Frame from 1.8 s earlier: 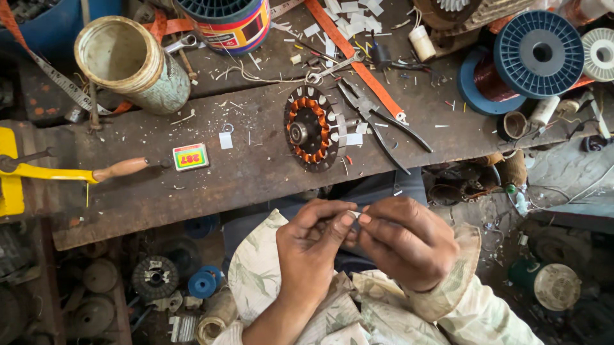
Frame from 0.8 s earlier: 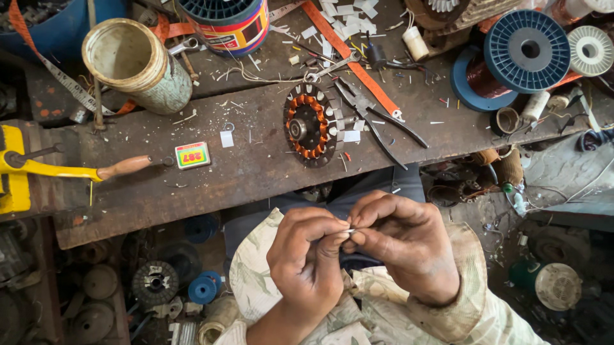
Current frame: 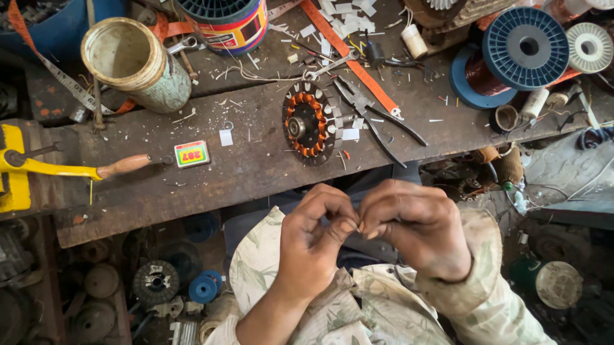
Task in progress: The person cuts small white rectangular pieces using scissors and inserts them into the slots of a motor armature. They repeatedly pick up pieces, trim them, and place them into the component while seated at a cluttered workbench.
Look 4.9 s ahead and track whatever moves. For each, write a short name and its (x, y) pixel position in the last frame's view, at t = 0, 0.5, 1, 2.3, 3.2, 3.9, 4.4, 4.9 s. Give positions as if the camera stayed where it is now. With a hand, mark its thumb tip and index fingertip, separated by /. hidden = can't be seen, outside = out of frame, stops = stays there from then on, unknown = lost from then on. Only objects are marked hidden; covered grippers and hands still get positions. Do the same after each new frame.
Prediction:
small folded white paper piece: (360, 228) (346, 215) (350, 216) (360, 240) (371, 230) (340, 201) (340, 206) (331, 199)
left hand: (357, 219)/(349, 219) (335, 213)/(333, 208) (342, 225)/(336, 213) (351, 237)/(350, 238) (362, 229)/(358, 223) (332, 205)/(333, 198) (333, 207)/(336, 203) (324, 207)/(325, 197)
right hand: (370, 230)/(368, 228) (356, 225)/(359, 208) (366, 217)/(368, 207) (364, 244)/(370, 229) (372, 248)/(377, 227) (363, 231)/(347, 204) (354, 219)/(351, 204) (345, 211)/(338, 192)

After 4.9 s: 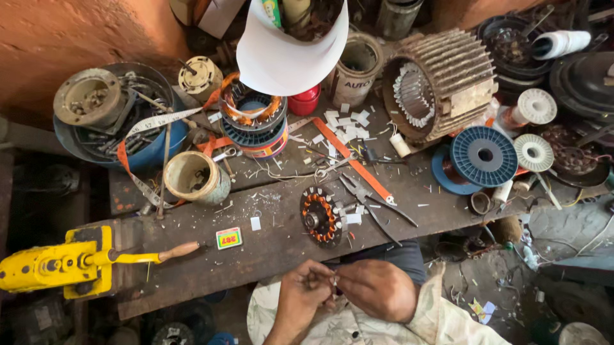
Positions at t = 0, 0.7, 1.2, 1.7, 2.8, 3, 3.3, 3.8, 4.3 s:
motor armature with copper windings: (321, 217) (317, 225) (324, 226) (324, 226) (324, 228) (323, 228) (323, 229) (324, 230) (321, 221)
small folded white paper piece: (334, 281) (345, 230) (338, 222) (337, 219) (337, 222) (337, 223) (337, 218) (338, 226) (334, 233)
left hand: (330, 286)/(330, 277) (322, 261)/(333, 204) (334, 261)/(326, 192) (335, 261)/(324, 190) (333, 265)/(322, 195) (333, 264)/(322, 194) (333, 265)/(322, 195) (332, 266)/(323, 196) (328, 239)/(324, 232)
right hand: (346, 294)/(338, 277) (352, 237)/(351, 225) (346, 230)/(347, 222) (345, 229)/(347, 217) (346, 233)/(347, 226) (347, 234)/(346, 229) (348, 235)/(349, 225) (344, 237)/(343, 229) (345, 241)/(342, 230)

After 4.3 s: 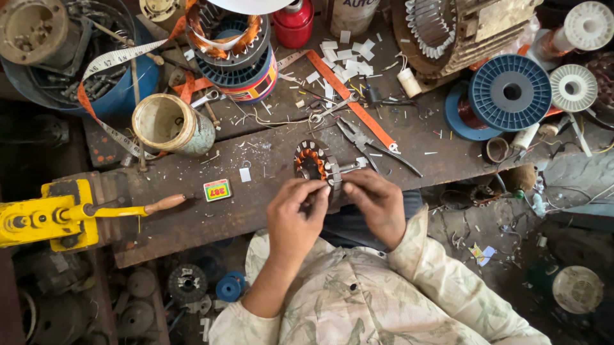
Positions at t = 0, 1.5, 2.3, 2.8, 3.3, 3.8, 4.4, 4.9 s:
left hand: (326, 189)/(322, 182) (325, 181)/(324, 170) (326, 185)/(322, 171) (329, 185)/(324, 171) (328, 183)/(323, 171) (328, 174)/(331, 153) (295, 174)/(282, 154) (262, 183)/(251, 173)
right hand: (345, 191)/(343, 179) (336, 193)/(342, 177) (334, 195)/(340, 174) (332, 192)/(340, 177) (335, 197)/(343, 176) (333, 196)/(341, 172) (340, 208)/(348, 171) (384, 189)/(385, 176)

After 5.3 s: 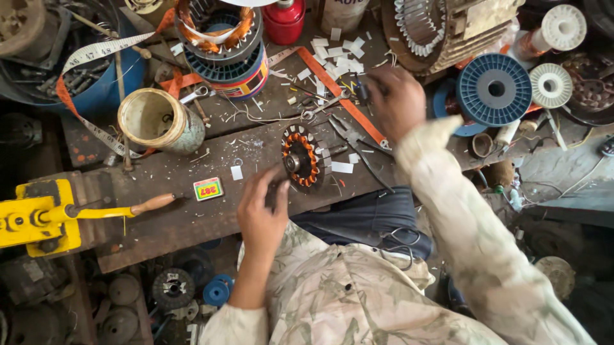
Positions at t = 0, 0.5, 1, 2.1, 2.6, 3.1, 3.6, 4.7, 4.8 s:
small white rectangular paper piece: hidden hidden (348, 158) (312, 204) (298, 111) (311, 101) (312, 100) (278, 213) (283, 216)
large dark scissors: (384, 241) (384, 241) (384, 241) (387, 248) (375, 247) hidden hidden (370, 236) (372, 247)
metal pliers: (359, 145) (359, 145) (359, 145) (359, 145) (355, 143) (341, 152) (342, 151) (382, 141) (382, 141)
left hand: (285, 182)/(275, 169) (260, 206)/(254, 197) (303, 213)/(301, 196) (312, 207)/(310, 195) (300, 110)/(298, 107) (310, 101)/(307, 99) (311, 100)/(308, 99) (274, 216)/(271, 209) (280, 221)/(277, 212)
right hand: (371, 85)/(373, 75) (352, 62)/(358, 55) (360, 155)/(366, 155) (402, 257)/(391, 230) (358, 160)/(366, 132) (356, 188)/(353, 152) (364, 185)/(357, 147) (392, 258)/(383, 236) (401, 266)/(389, 235)

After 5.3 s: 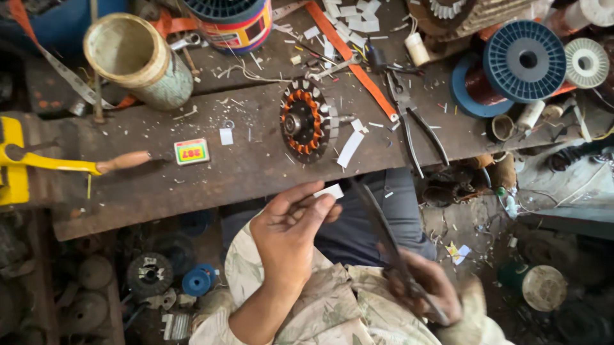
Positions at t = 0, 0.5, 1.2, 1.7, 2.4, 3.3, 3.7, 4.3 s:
small white rectangular paper piece: (329, 193) (344, 195) (344, 195) (328, 193) (336, 180) (336, 188) (337, 189) (335, 196)
large dark scissors: (393, 251) (380, 249) (377, 247) (374, 232) (367, 225) (363, 228) (364, 228) (374, 251)
left hand: (325, 200)/(318, 183) (341, 206)/(335, 189) (341, 203)/(337, 189) (324, 193)/(326, 175) (331, 191)/(326, 177) (333, 196)/(329, 183) (336, 196)/(330, 184) (333, 200)/(322, 183)
right hand: (411, 305)/(387, 249) (376, 297)/(366, 239) (373, 285)/(363, 240) (365, 277)/(360, 227) (365, 273)/(353, 222) (362, 271)/(351, 224) (360, 266)/(351, 226) (389, 268)/(383, 231)

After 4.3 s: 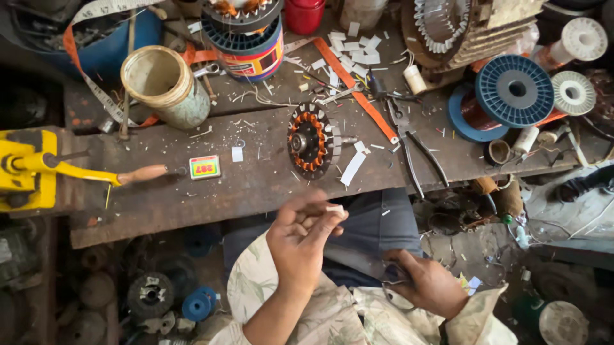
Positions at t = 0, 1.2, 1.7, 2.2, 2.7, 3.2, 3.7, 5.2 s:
small white rectangular paper piece: (335, 209) (351, 235) (354, 231) (326, 204) (320, 210) (314, 199) (320, 187) (317, 190)
large dark scissors: (372, 267) hidden (382, 279) (374, 264) (372, 264) (412, 253) (365, 246) (362, 247)
left hand: (333, 213)/(323, 197) (348, 236)/(338, 231) (350, 234)/(342, 230) (322, 212)/(313, 190) (334, 216)/(328, 210) (311, 201)/(317, 182) (316, 195)/(311, 180) (311, 195)/(307, 184)
right hand: (387, 286)/(381, 248) (361, 242)/(362, 225) (368, 236)/(368, 225) (408, 277)/(390, 248) (400, 281)/(379, 248) (418, 289)/(400, 255) (387, 294)/(351, 245) (367, 296)/(349, 251)

